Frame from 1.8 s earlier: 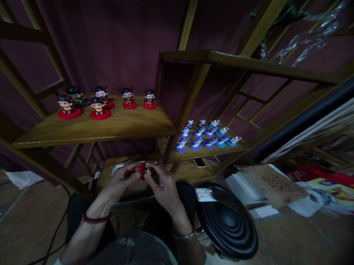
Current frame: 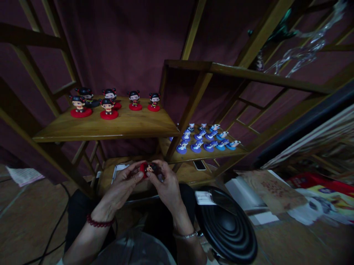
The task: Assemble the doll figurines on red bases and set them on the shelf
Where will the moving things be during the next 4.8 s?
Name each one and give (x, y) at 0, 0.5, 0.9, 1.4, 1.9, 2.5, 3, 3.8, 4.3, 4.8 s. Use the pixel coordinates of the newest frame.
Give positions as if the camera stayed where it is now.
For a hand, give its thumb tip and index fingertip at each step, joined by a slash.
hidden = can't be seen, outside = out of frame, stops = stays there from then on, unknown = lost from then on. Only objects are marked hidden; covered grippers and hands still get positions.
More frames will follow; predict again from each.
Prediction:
doll figurine on red base: (148, 169) (147, 168) (146, 171) (143, 168) (141, 170) (138, 175) (140, 180) (141, 172) (143, 173) (146, 178)
left hand: (144, 173)/(146, 163) (142, 172)/(145, 163) (143, 177)/(145, 166) (138, 173)/(141, 163) (136, 176)/(139, 165) (133, 179)/(136, 170) (135, 183)/(138, 172) (135, 178)/(137, 167) (138, 178)/(140, 167) (142, 182)/(143, 172)
right hand: (150, 173)/(151, 163) (149, 171)/(150, 160) (148, 173)/(147, 165) (146, 175)/(148, 161) (140, 180)/(144, 164) (141, 179)/(140, 170) (141, 181)/(138, 174) (142, 184)/(143, 169) (146, 180)/(144, 171) (148, 178)/(144, 172)

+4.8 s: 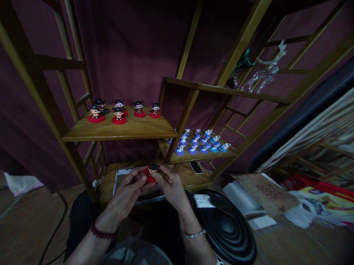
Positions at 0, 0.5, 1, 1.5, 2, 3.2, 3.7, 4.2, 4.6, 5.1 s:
doll figurine on red base: (151, 172) (151, 168) (155, 160) (153, 132) (145, 119) (139, 118) stops
left hand: (148, 175)/(149, 168) (147, 171)/(148, 164) (149, 163)/(149, 158) (144, 147)/(144, 133) (141, 139)/(145, 124) (146, 137)/(141, 125) stops
right hand: (153, 172)/(149, 168) (151, 175)/(149, 167) (152, 168)/(154, 158) (149, 140)/(150, 128) (140, 123)/(143, 115) (138, 122)/(139, 115) (138, 122)/(139, 111) (138, 121)/(139, 110) (138, 122)/(139, 112) (139, 122)/(139, 115)

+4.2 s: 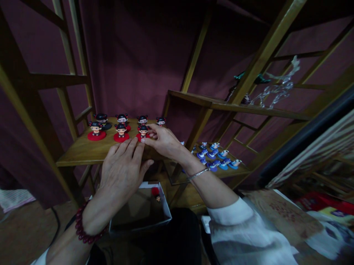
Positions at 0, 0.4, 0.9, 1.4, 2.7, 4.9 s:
left hand: (151, 159)/(147, 143) (150, 159)/(146, 143) (151, 160)/(146, 143) (150, 161)/(146, 143) (146, 174)/(154, 166) (138, 220)/(142, 217)
right hand: (141, 139)/(142, 126) (142, 140)/(142, 128) (142, 140)/(142, 131) (143, 140)/(143, 127) (156, 147)/(157, 132) unknown

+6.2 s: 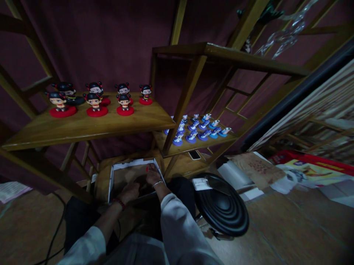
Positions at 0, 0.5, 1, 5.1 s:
doll figurine on red base: (148, 171) (149, 170) (148, 170) (150, 206)
right hand: (147, 176)/(147, 167) (147, 176)/(148, 166) (148, 176)/(146, 168) (143, 173)/(146, 175)

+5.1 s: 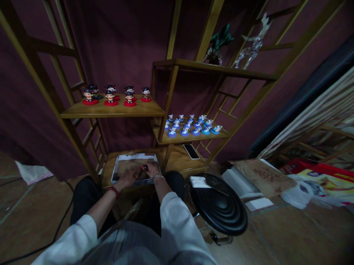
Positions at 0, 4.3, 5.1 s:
doll figurine on red base: (143, 169) (146, 159) (145, 161)
left hand: (136, 176)/(138, 173) (142, 160)/(144, 156) (142, 160)/(143, 159)

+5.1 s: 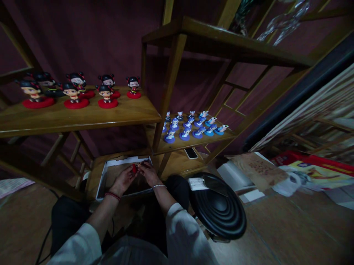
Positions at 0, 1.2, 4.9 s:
right hand: (138, 165)/(140, 164) (137, 162)/(138, 158) (135, 174)/(131, 173)

